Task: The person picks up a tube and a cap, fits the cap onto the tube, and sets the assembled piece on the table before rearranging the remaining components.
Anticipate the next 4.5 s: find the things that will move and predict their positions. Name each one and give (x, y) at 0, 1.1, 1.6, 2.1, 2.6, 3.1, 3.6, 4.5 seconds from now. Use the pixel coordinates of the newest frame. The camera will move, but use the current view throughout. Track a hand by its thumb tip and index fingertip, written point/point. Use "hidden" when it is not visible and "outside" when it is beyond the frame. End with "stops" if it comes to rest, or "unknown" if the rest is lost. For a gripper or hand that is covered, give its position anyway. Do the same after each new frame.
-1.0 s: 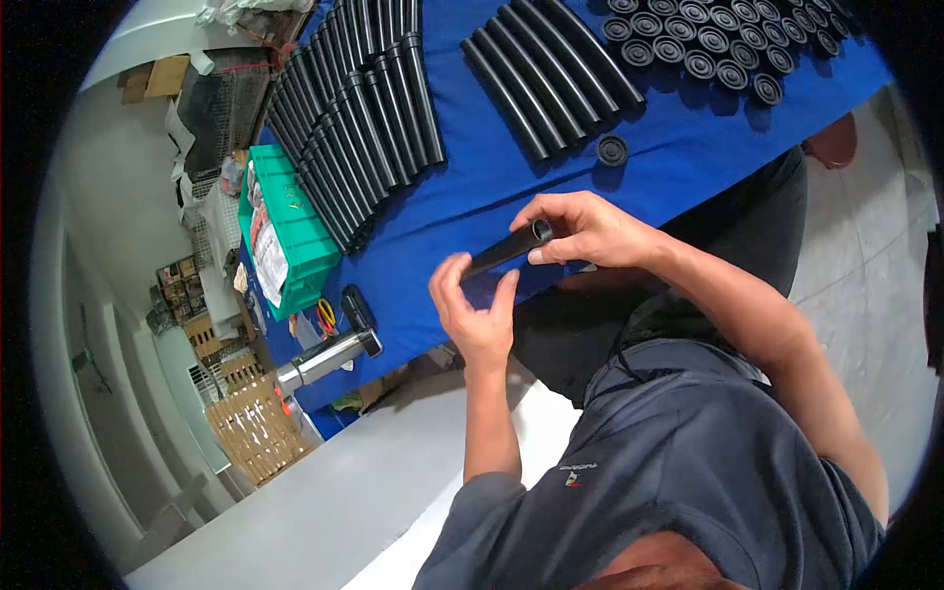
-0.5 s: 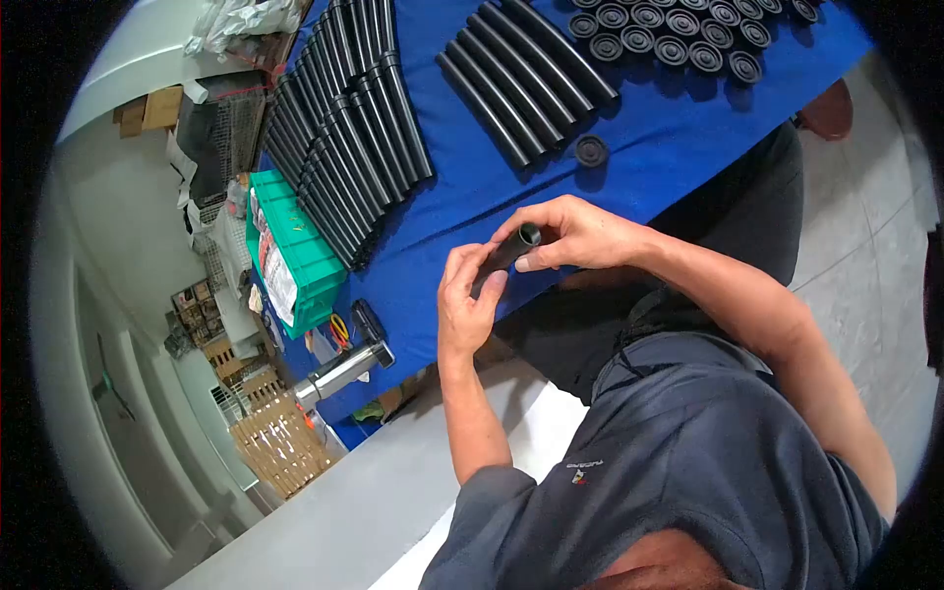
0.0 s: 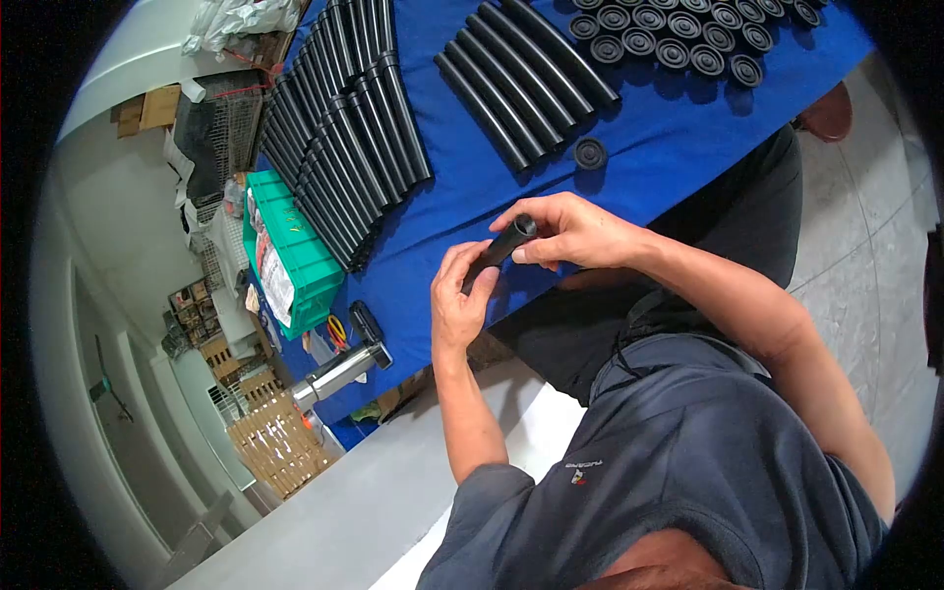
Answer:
black plastic tube: (497, 252) (449, 273) (470, 262) (494, 256) (498, 249) (478, 268) (456, 257) (445, 256)
round black cap: (590, 153) (590, 153) (590, 153) (590, 153) (590, 153) (590, 153) (590, 153) (528, 204)
left hand: (500, 269)/(487, 249) (437, 275)/(446, 264) (479, 277)/(455, 273) (495, 270)/(480, 252) (492, 266)/(474, 248) (492, 282)/(516, 266) (489, 246)/(479, 223) (468, 244)/(462, 225)
right hand: (516, 259)/(496, 236) (519, 281)/(490, 244) (516, 265)/(495, 235) (518, 265)/(487, 234) (512, 260)/(500, 238) (510, 265)/(509, 238) (568, 187)/(554, 141) (526, 226)/(510, 195)

